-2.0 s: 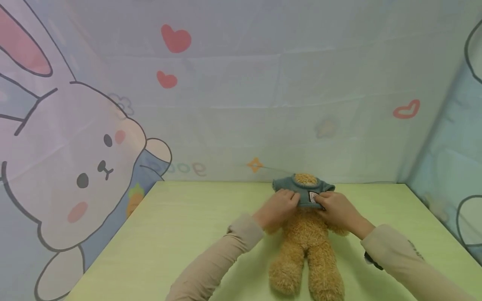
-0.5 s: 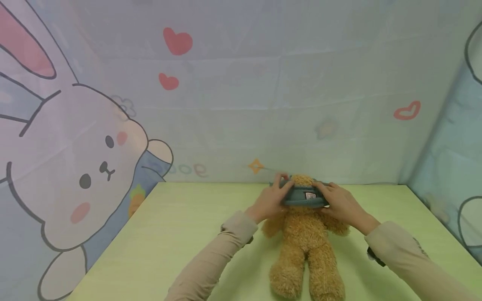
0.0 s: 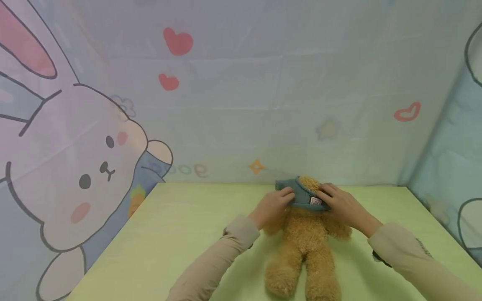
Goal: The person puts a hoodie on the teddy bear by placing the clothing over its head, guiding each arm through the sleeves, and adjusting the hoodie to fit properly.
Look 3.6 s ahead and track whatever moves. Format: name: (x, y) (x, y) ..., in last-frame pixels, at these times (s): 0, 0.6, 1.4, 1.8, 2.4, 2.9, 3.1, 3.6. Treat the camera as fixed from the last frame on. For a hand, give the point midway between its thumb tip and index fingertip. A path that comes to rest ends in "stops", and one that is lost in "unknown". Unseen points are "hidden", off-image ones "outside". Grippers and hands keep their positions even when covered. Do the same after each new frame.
blue-gray hoodie: (302, 196) (301, 201) (301, 207) (301, 208) (301, 211) stops
left hand: (289, 195) (289, 196) (290, 198) (291, 200) (287, 203) (281, 201) (277, 200) (278, 189)
right hand: (312, 200) (304, 198) (305, 198) (305, 201) (308, 209) (312, 211) (313, 209) (317, 192)

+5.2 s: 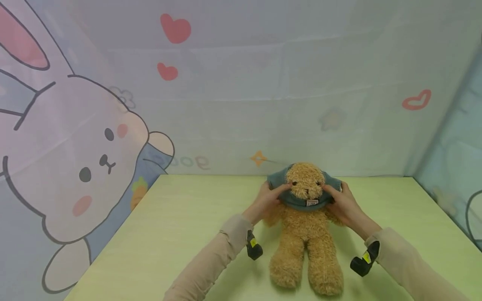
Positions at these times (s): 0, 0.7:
blue-gray hoodie: (305, 201) (305, 212)
right hand: (326, 180) (316, 195)

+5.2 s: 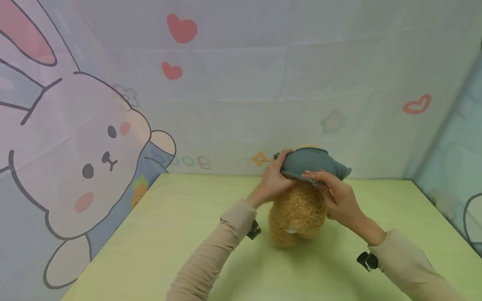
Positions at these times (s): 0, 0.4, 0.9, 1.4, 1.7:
left hand: (292, 163) (295, 166) (289, 171) (279, 175) (283, 170)
right hand: (305, 178) (315, 169) (320, 176) (313, 168) (307, 168)

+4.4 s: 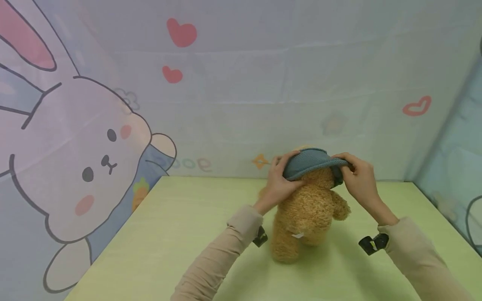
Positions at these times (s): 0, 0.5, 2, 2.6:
left hand: (299, 165) (294, 166) (290, 166) (286, 172)
right hand: (327, 159) (320, 174) (314, 168) (319, 177)

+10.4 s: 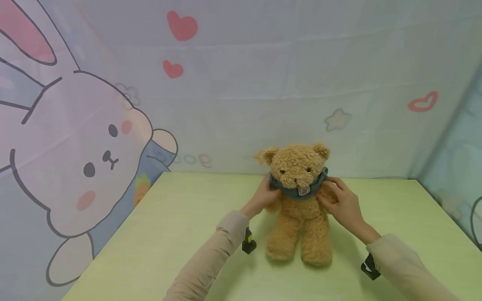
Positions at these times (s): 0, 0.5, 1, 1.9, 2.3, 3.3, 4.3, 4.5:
brown teddy bear: hidden (300, 213) (294, 217) (297, 223) (294, 225) (294, 227) (298, 228) (298, 228)
blue-gray hoodie: hidden (301, 195) (298, 199) (298, 203) (294, 205) (298, 207) (300, 211) (300, 212)

